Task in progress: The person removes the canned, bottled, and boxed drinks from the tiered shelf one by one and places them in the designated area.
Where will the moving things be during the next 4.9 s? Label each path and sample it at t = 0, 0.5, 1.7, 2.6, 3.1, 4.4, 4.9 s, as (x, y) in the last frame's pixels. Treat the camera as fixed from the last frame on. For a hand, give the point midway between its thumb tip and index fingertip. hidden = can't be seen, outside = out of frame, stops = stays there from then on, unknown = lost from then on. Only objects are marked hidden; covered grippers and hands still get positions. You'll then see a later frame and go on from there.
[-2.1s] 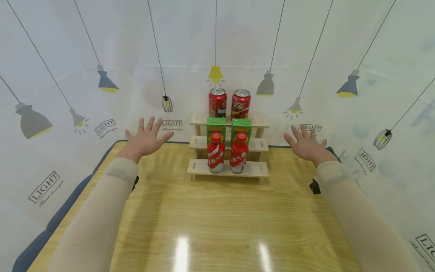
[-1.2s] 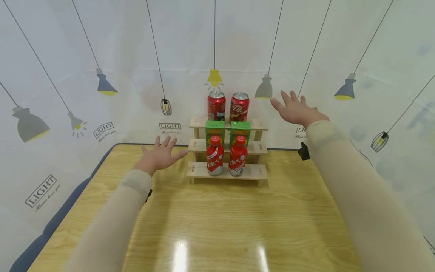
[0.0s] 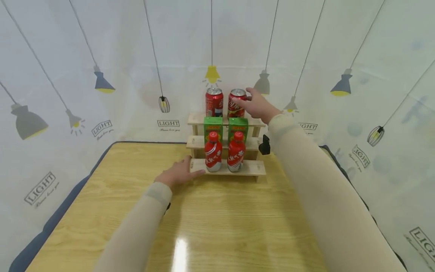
red and gold cola can: (237, 104) (237, 104) (237, 104) (242, 106) (250, 106) (294, 129) (302, 145)
right hand: (240, 96) (237, 97) (236, 96) (241, 97) (250, 97) (293, 117) (302, 134)

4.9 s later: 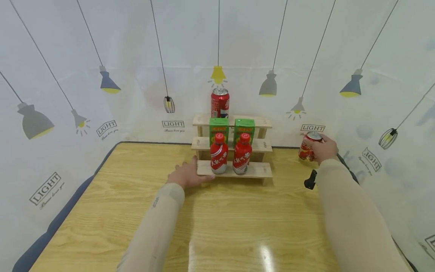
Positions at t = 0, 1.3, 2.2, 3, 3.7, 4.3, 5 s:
right hand: (308, 135) (300, 104) (250, 87) (229, 87) (221, 91) stops

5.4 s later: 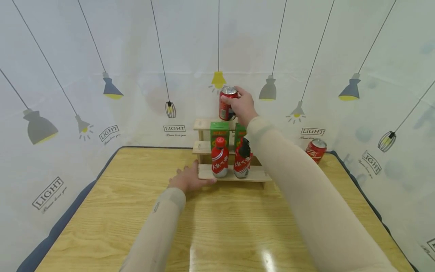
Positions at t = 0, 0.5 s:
red cola can: (228, 104) (242, 100)
right hand: (227, 94) (242, 90)

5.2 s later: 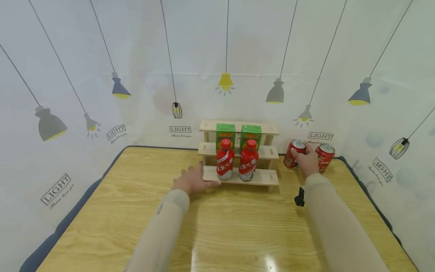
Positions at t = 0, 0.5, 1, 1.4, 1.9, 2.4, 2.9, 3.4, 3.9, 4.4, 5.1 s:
green drink carton: (251, 136) (251, 136) (251, 136) (251, 136) (250, 136) (251, 136) (252, 136) (256, 137) (263, 140) (274, 142) (296, 147)
right hand: (296, 143) (298, 134) (271, 116) (260, 121) (254, 128) (255, 128) (256, 128) (259, 128) (267, 128) (277, 129) (300, 135)

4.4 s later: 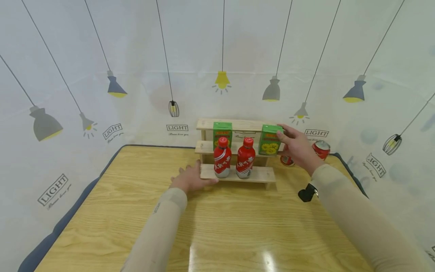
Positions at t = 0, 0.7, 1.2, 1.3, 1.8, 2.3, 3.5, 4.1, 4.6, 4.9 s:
green drink carton: (271, 140) (292, 144) (310, 156) (314, 159) (322, 168) (325, 174) stops
right hand: (274, 127) (296, 132) (313, 144) (317, 146) (325, 156) (329, 160) (334, 162) (334, 163) (337, 148) (328, 126)

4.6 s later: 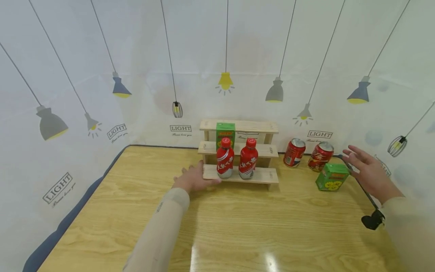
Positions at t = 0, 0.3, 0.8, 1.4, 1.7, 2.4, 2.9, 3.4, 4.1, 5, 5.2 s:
green drink carton: (226, 134) (226, 134) (226, 134) (226, 134) (226, 134) (226, 134) (232, 135) (254, 136) (267, 139) (302, 151) (305, 155)
right hand: (341, 149) (331, 127) (278, 119) (247, 118) (237, 123) (229, 128) (236, 128) (256, 128) (272, 128) (310, 138) (312, 143)

